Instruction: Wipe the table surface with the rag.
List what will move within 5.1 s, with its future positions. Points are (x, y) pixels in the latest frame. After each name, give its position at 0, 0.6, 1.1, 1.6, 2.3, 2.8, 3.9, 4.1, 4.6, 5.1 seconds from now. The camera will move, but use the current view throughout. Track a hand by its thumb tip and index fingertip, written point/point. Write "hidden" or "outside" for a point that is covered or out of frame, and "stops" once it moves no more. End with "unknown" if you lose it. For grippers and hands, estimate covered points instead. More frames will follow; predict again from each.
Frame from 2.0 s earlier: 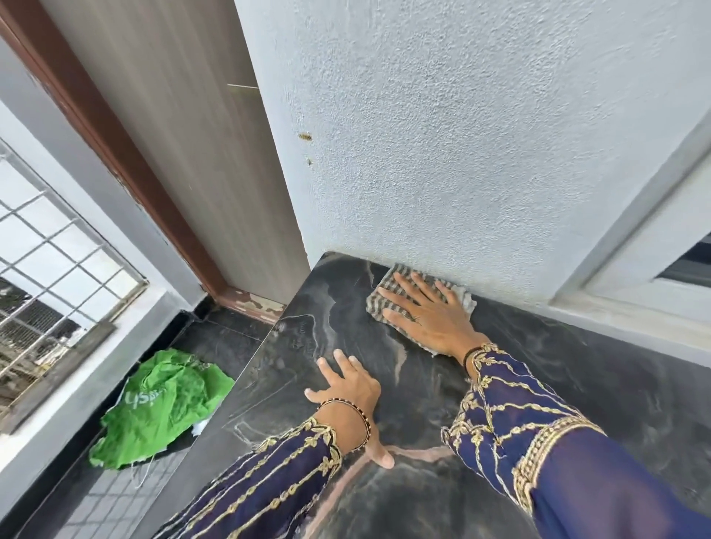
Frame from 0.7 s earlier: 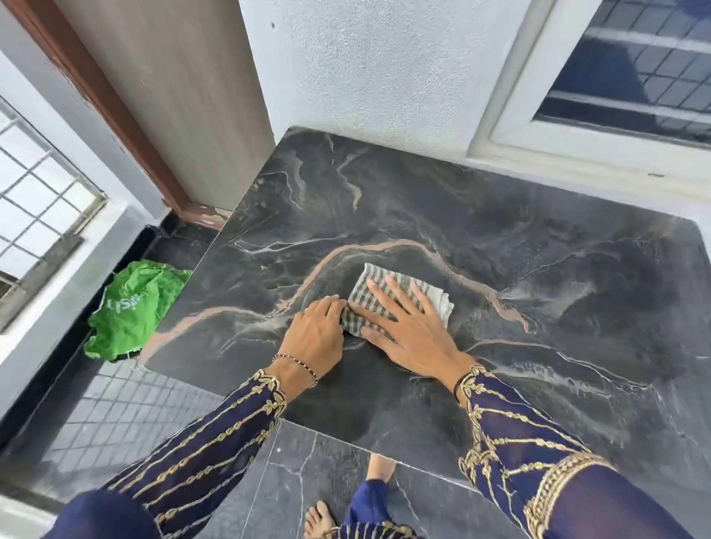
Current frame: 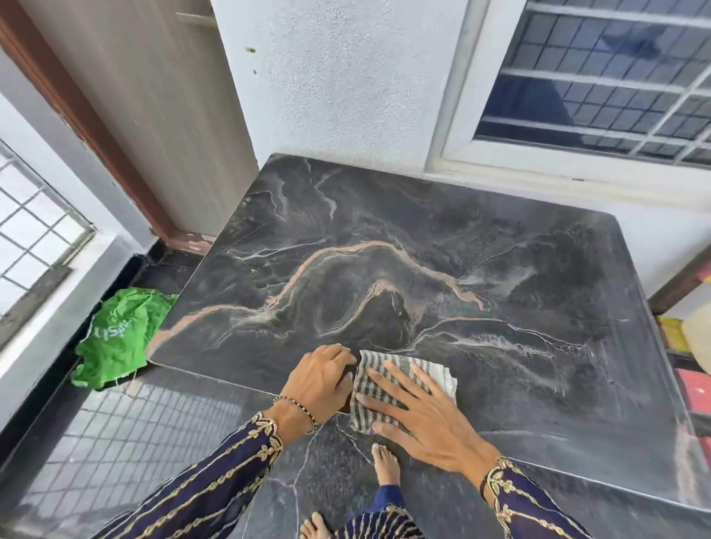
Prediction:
checked grey rag: (401, 392) (428, 281) (432, 205) (455, 201) (484, 246) (472, 354) (526, 352) (524, 303) (516, 215) (527, 209)
left hand: (346, 373)/(352, 362) (403, 305)/(405, 287) (415, 231)/(415, 218) (417, 244)/(420, 235) (447, 289)/(453, 277) (420, 357)/(423, 342) (486, 360)/(485, 349) (502, 339)/(502, 329) (516, 255)/(514, 248) (529, 258)/(524, 258)
right hand: (377, 421)/(361, 391) (407, 293)/(393, 272) (414, 209)/(403, 195) (436, 200)/(430, 187) (460, 254)/(455, 232) (445, 374)/(432, 347) (503, 362)/(486, 333) (503, 310)/(490, 286) (499, 216)/(489, 201) (511, 209)/(502, 194)

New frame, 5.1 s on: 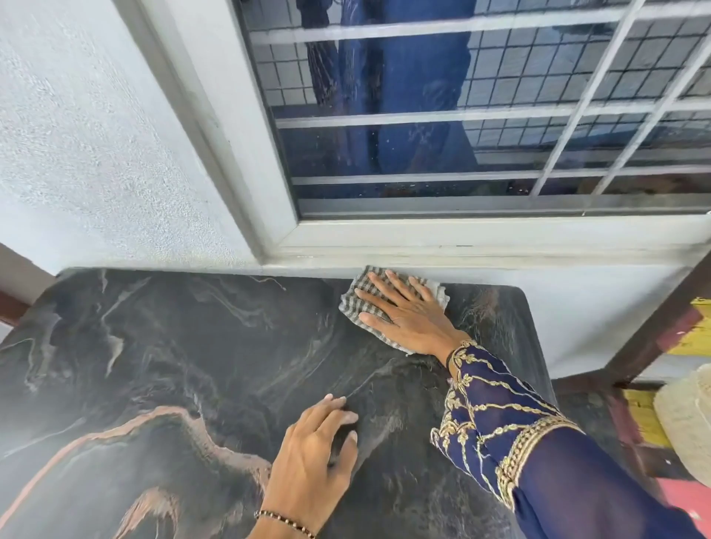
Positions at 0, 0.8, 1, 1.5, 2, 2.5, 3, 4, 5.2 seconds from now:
checked grey rag: (392, 307) (503, 360) (520, 432) outside outside outside (453, 468) (421, 500) outside
left hand: (356, 437)/(363, 422) (355, 522)/(362, 496) outside outside outside outside outside outside outside
right hand: (365, 315)/(358, 286) (476, 374)/(488, 339) (488, 456)/(502, 407) outside outside outside (409, 497)/(420, 443) outside/(386, 491) outside

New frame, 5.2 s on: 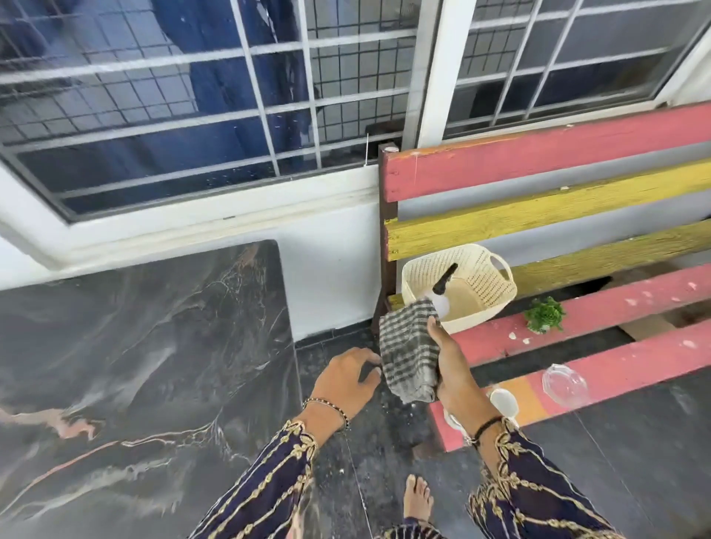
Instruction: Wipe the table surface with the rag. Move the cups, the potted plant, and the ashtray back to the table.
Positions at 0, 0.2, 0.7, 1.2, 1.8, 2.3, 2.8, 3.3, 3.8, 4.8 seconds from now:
checked grey rag: (409, 351) (452, 327) (468, 298) stops
white cup: (454, 419) (454, 419) (454, 419) (454, 419) (458, 409) (391, 363) (85, 436) outside outside outside
white cup: (501, 406) (501, 406) (501, 406) (501, 406) (491, 400) (425, 355) (149, 433) outside outside (4, 489)
left hand: (377, 367)/(382, 361) (421, 347)/(425, 342) (445, 351)/(446, 346) (457, 400)/(457, 381) (448, 399)/(452, 386) (375, 361)/(383, 344) (47, 440)/(82, 401) outside outside (27, 459)/(44, 451)
right hand: (425, 320)/(408, 330) (475, 296)/(457, 305) (504, 278)/(497, 283) (484, 392)/(484, 374) (487, 409)/(480, 384) (407, 369)/(418, 332) (113, 457)/(153, 397) outside/(10, 463) outside/(12, 452) (41, 471)/(104, 425)

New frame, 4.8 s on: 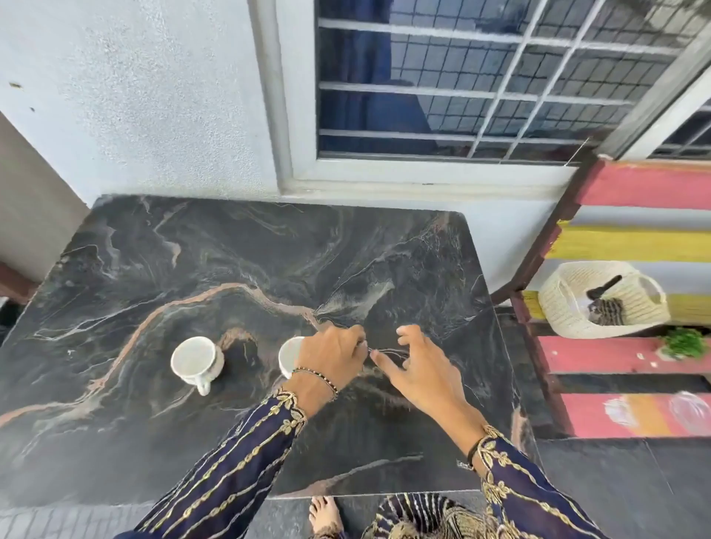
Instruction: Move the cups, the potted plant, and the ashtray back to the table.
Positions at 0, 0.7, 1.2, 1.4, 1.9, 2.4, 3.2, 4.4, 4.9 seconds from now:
small potted green plant: (680, 345) (680, 345) (680, 345) (680, 345) (685, 349) (635, 357) (424, 311) (290, 240) (227, 231)
clear glass ashtray: (691, 412) (691, 412) (691, 412) (691, 412) (683, 407) (660, 391) (490, 334) (373, 232) (378, 237)
left hand: (364, 336)/(361, 335) (618, 350)/(609, 352) (688, 357)/(685, 342) (687, 351)/(704, 334) (693, 346)/(703, 340) (662, 356)/(654, 341) (444, 321)/(435, 296) (291, 232)/(286, 218) (221, 223)/(217, 209)
right hand: (373, 348)/(397, 328) (613, 360)/(621, 354) (678, 403)/(697, 394) (669, 407)/(688, 389) (665, 407)/(679, 392) (644, 393)/(655, 373) (469, 356)/(469, 305) (348, 242)/(365, 216) (248, 245)/(253, 232)

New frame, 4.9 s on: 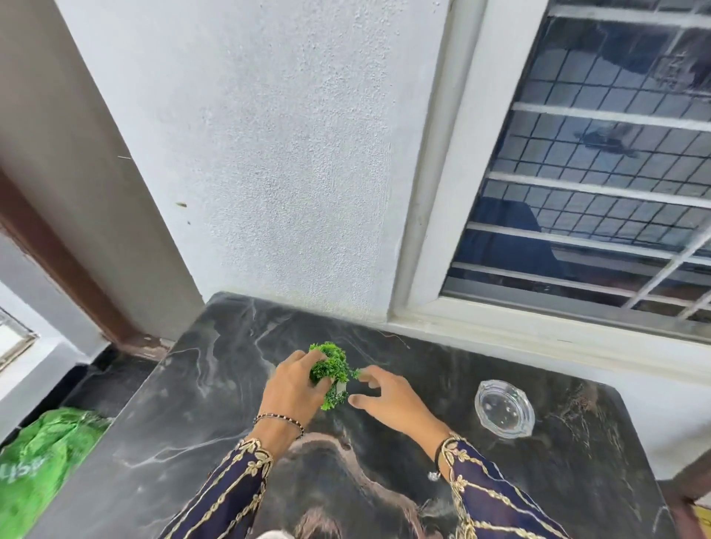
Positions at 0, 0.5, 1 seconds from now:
small potted green plant: (329, 373) (275, 329) (263, 332)
left hand: (330, 376)/(328, 356) (274, 334)/(272, 315) (265, 352)/(267, 331)
right hand: (350, 400)/(355, 377) (275, 363)/(283, 337) (290, 386)/(303, 361)

